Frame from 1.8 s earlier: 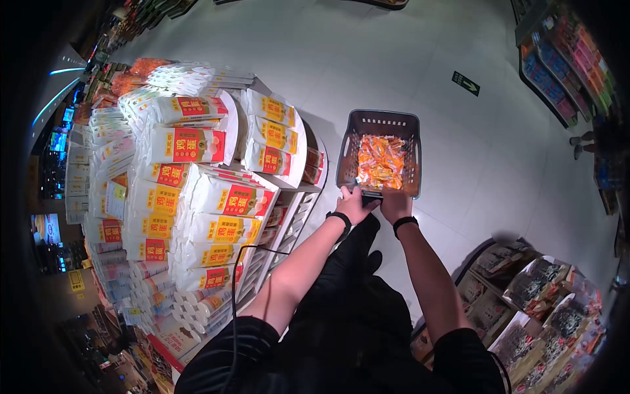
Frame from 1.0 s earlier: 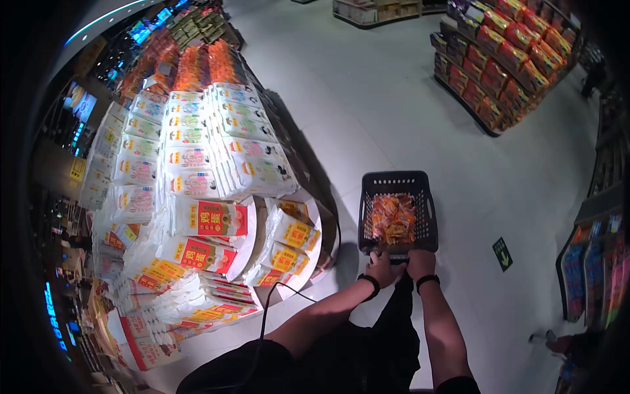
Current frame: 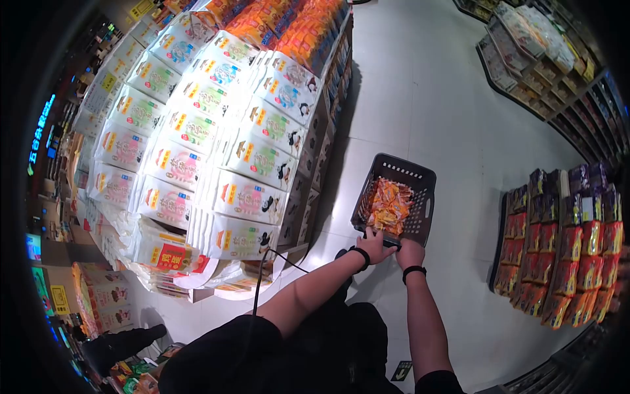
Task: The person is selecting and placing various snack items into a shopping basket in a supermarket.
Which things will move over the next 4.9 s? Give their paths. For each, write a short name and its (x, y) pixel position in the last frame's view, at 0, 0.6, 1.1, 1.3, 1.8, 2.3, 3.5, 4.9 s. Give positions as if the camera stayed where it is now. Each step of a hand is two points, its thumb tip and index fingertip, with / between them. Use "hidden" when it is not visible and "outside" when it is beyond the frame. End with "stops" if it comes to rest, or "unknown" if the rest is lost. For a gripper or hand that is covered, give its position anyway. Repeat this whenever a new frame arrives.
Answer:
dark plastic shopping basket with orange snacks: (395, 200) (410, 123) (411, 79) (408, 64) (401, 37) (390, 17) outside (269, 4)
left hand: (394, 250)/(378, 233) (422, 143)/(403, 138) (424, 82)/(406, 82) (422, 62)/(406, 63) (414, 30)/(400, 32) (404, 8)/(392, 13) outside outside
right hand: (399, 248)/(402, 246) (423, 147)/(426, 146) (425, 89)/(426, 89) (423, 69)/(424, 70) (415, 35)/(417, 36) (405, 15)/(405, 15) outside outside

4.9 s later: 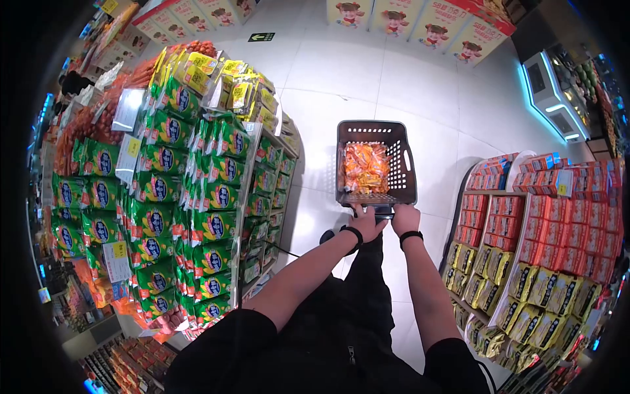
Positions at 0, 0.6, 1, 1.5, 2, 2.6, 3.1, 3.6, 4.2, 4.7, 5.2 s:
dark plastic shopping basket with orange snacks: (375, 164) (360, 101) (340, 65) (304, 42) (268, 38) (242, 43) (236, 50) stops
left hand: (386, 223)/(369, 211) (381, 129)/(361, 128) (367, 76)/(348, 80) (341, 39)/(326, 42) (289, 24)/(275, 29) (394, 90)/(402, 98) (327, 90)/(330, 94) (332, 126)/(337, 130) (335, 139)/(339, 139) (333, 141)/(338, 143) (330, 123)/(334, 126)
right hand: (398, 214)/(396, 212) (389, 124)/(386, 124) (372, 69)/(369, 70) (340, 29)/(340, 31) (292, 20)/(293, 22) (259, 17)/(255, 18) (322, 22)/(323, 25) (285, 44)/(285, 47) (209, 72)/(206, 69) (213, 67)/(200, 61) (230, 28)/(228, 29)

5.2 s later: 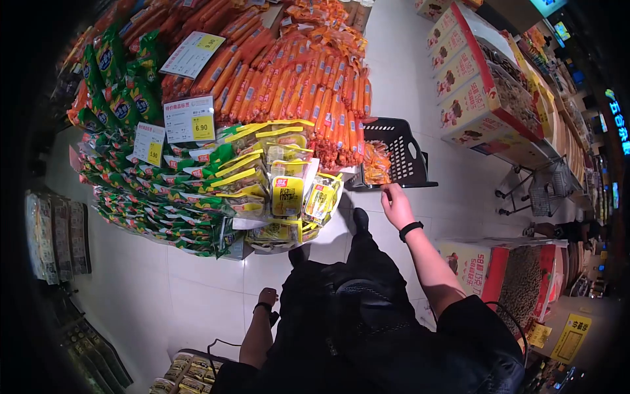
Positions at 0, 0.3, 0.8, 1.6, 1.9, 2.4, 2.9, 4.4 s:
left hand: (276, 290)/(276, 291) (308, 282)/(306, 283) (344, 272)/(340, 273) (348, 257)/(344, 262) (342, 261)/(340, 264) (333, 269)/(333, 272) (319, 281)/(319, 282) (324, 287)/(322, 289)
right hand: (385, 193)/(386, 188) (411, 179)/(414, 181) (412, 175)/(414, 181) (412, 176)/(413, 180) (412, 176)/(414, 180) (410, 175)/(412, 178) (324, 199)/(321, 193) (354, 210)/(349, 205)

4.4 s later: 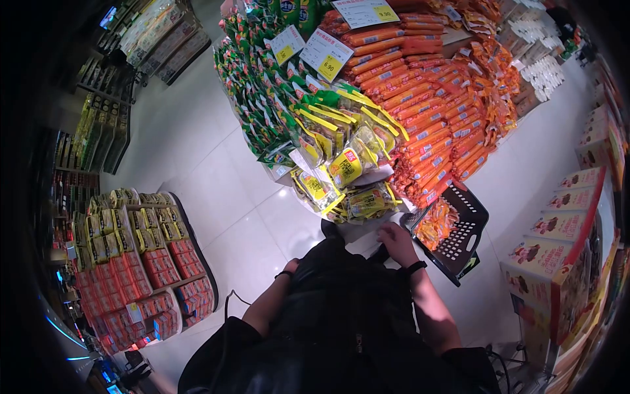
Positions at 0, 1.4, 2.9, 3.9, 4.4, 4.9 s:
dark plastic shopping basket with orange snacks: (446, 228) (452, 226) (460, 233) (454, 231) hidden hidden
left hand: (305, 261)/(303, 262) (308, 254)/(307, 254) (347, 263)/(351, 262) unknown
right hand: (380, 233)/(381, 226) (425, 251)/(432, 245) (436, 266)/(436, 256) (436, 265)/(438, 264) unknown

